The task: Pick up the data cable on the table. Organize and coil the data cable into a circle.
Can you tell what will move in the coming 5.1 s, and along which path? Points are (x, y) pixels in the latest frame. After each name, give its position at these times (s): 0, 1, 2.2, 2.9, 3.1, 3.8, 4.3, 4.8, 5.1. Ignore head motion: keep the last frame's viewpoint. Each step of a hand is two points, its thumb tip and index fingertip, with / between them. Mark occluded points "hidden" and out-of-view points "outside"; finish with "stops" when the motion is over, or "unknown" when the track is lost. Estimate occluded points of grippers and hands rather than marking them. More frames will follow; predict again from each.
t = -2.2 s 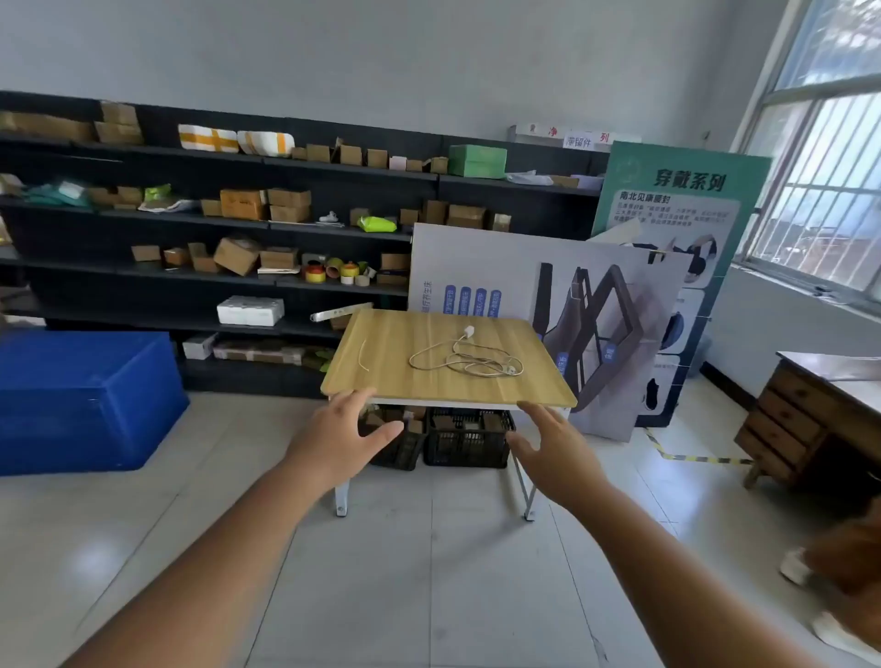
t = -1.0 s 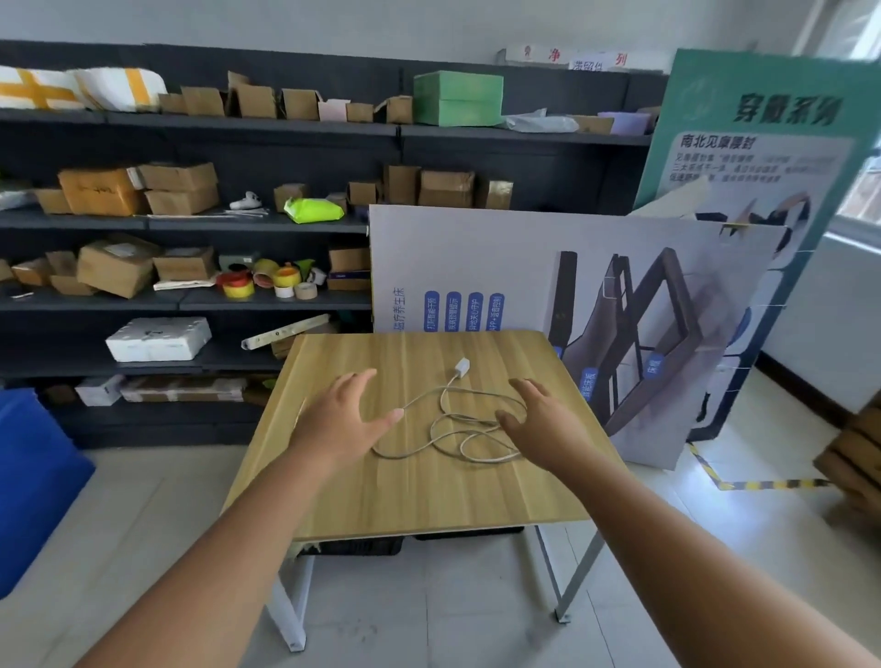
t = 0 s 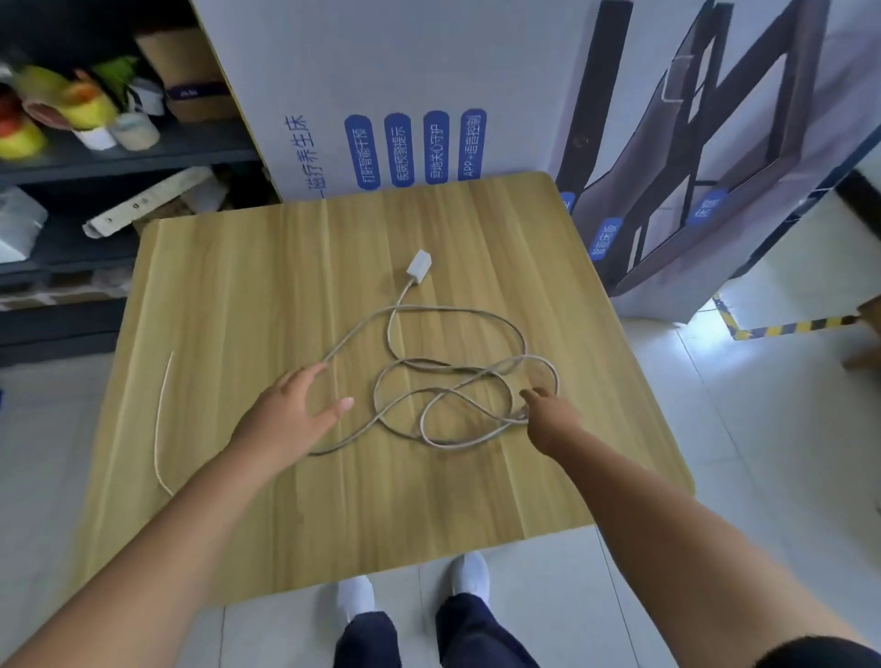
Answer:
grey data cable with plug: (440, 379) (467, 372) (365, 306) (399, 298) (410, 282) (397, 217) (499, 227) (421, 249) (443, 202)
left hand: (349, 396)/(322, 360) (488, 293)/(483, 237) (329, 232)/(343, 197) (290, 159)/(329, 151) (222, 43)/(248, 33) (308, 222)/(319, 273) (354, 280)/(350, 248) (389, 230)/(398, 132) (325, 233)/(288, 145)
right hand: (538, 421)/(521, 396) (636, 64)/outside outside/(266, 94) outside outside/(347, 42) outside unknown

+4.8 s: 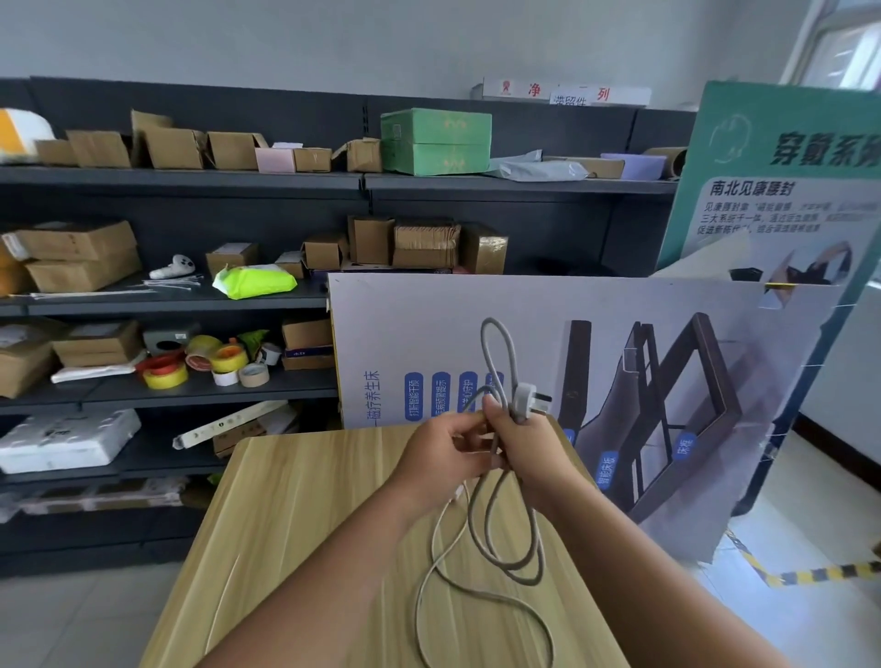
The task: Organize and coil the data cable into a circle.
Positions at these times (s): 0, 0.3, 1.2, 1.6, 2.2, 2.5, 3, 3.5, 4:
grey data cable with plug: (504, 468) (509, 444) (509, 439) (542, 387) (549, 485) (519, 453) (530, 427) (527, 444) (519, 445)
left hand: (503, 458)/(510, 422) (446, 457)/(428, 411) (494, 371)/(483, 393) (464, 488)/(431, 564) (436, 426)/(452, 419) (511, 448)/(516, 431) (470, 457)/(485, 447) (462, 356)/(468, 359) (469, 377)/(462, 425)
right hand: (484, 399)/(474, 425) (489, 372)/(492, 399) (465, 419)/(466, 417) (525, 331)/(522, 355) (520, 444)/(536, 470) (498, 414)/(485, 425) (500, 387)/(529, 406) (494, 413)/(502, 430) (488, 415)/(496, 440)

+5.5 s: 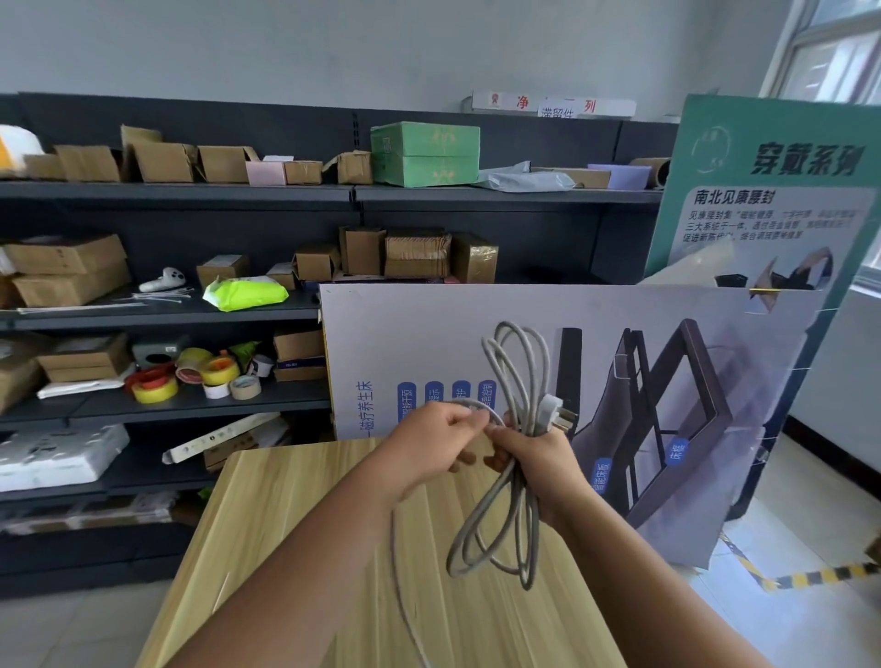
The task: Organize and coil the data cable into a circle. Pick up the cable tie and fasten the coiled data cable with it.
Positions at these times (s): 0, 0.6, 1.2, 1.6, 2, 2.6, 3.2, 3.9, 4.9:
grey data cable with plug: (513, 452) (565, 396) (534, 458) (505, 462) (504, 445) (382, 514) outside outside (365, 513)
white cable tie: (220, 590) (220, 590) (220, 590) (220, 590) (220, 590) (220, 590) (220, 590) outside (423, 576)
left hand: (484, 410)/(493, 430) (463, 460)/(455, 428) (462, 357)/(487, 344) (543, 404)/(514, 406) (535, 485)/(501, 422) (395, 541)/(408, 509) (82, 656)/outside outside (407, 528)/(410, 504)
right hand: (486, 432)/(491, 434) (537, 375)/(554, 376) (504, 430)/(506, 436) (480, 448)/(476, 447) (480, 418)/(476, 428) (362, 498)/(355, 495) outside outside (397, 523)/(364, 516)

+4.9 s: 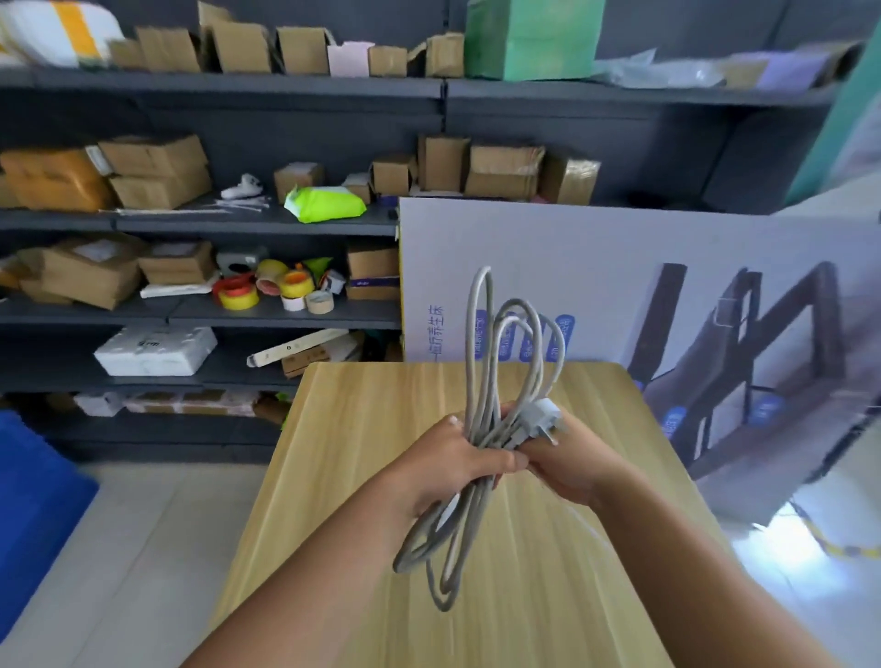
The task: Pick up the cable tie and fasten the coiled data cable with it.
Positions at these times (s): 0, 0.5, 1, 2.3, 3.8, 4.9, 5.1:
grey data cable with plug: (482, 441) (501, 410) (495, 395) (499, 402) (483, 407) (489, 395) (487, 395)
white cable tie: (581, 521) (594, 420) (683, 408) (537, 377) (526, 387) (520, 374) (516, 374)
left hand: (527, 461)/(532, 437) (542, 398)/(530, 419) (481, 387)/(491, 382) (542, 387)/(538, 373) (520, 385)/(526, 375) (534, 371)/(521, 357) (531, 370)/(520, 359)
right hand: (507, 453)/(473, 442) (586, 388)/(588, 382) (488, 426)/(494, 413) (625, 352)/(590, 342) (559, 389)/(552, 381) (534, 382)/(531, 357) (545, 379)/(535, 362)

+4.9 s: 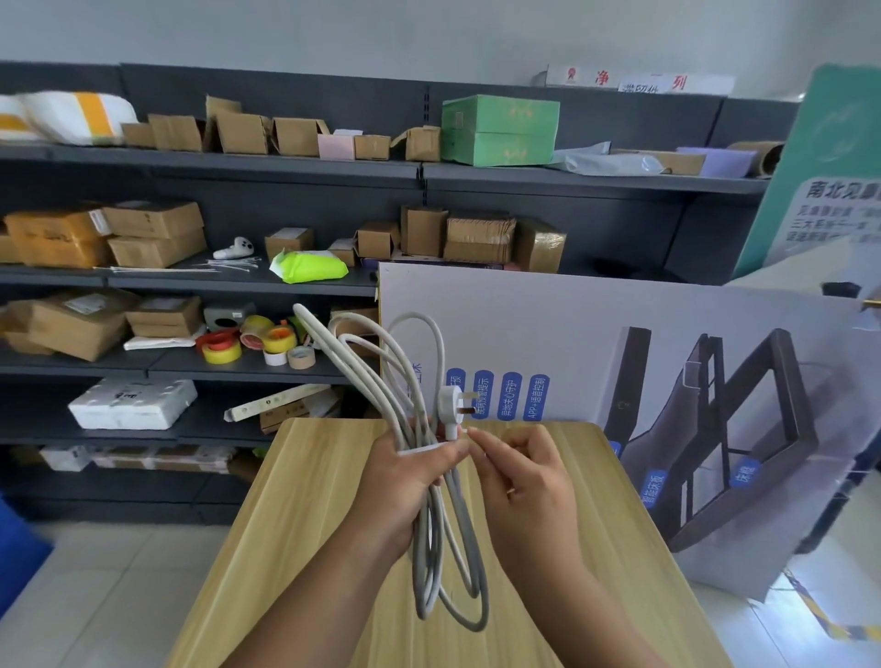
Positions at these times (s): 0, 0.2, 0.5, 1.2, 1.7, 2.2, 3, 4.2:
grey data cable with plug: (429, 461) (429, 461) (428, 460) (435, 458) (444, 456) (436, 451) (454, 454) (473, 555)
white cable tie: (438, 445) (435, 446) (471, 436) (516, 446) (506, 440) (539, 436) (380, 446) (471, 638)
left hand: (473, 439)/(462, 424) (471, 437)/(462, 426) (458, 439)/(455, 432) (466, 441)/(469, 434) (471, 441)/(472, 434) (459, 439)/(466, 438) (440, 404)/(437, 379) (375, 522)/(387, 522)
right hand: (472, 449)/(469, 425) (479, 447)/(473, 429) (530, 423)/(521, 402) (505, 436)/(501, 454) (481, 442)/(476, 451) (529, 435)/(524, 448) (559, 464)/(497, 476) (567, 541)/(565, 531)

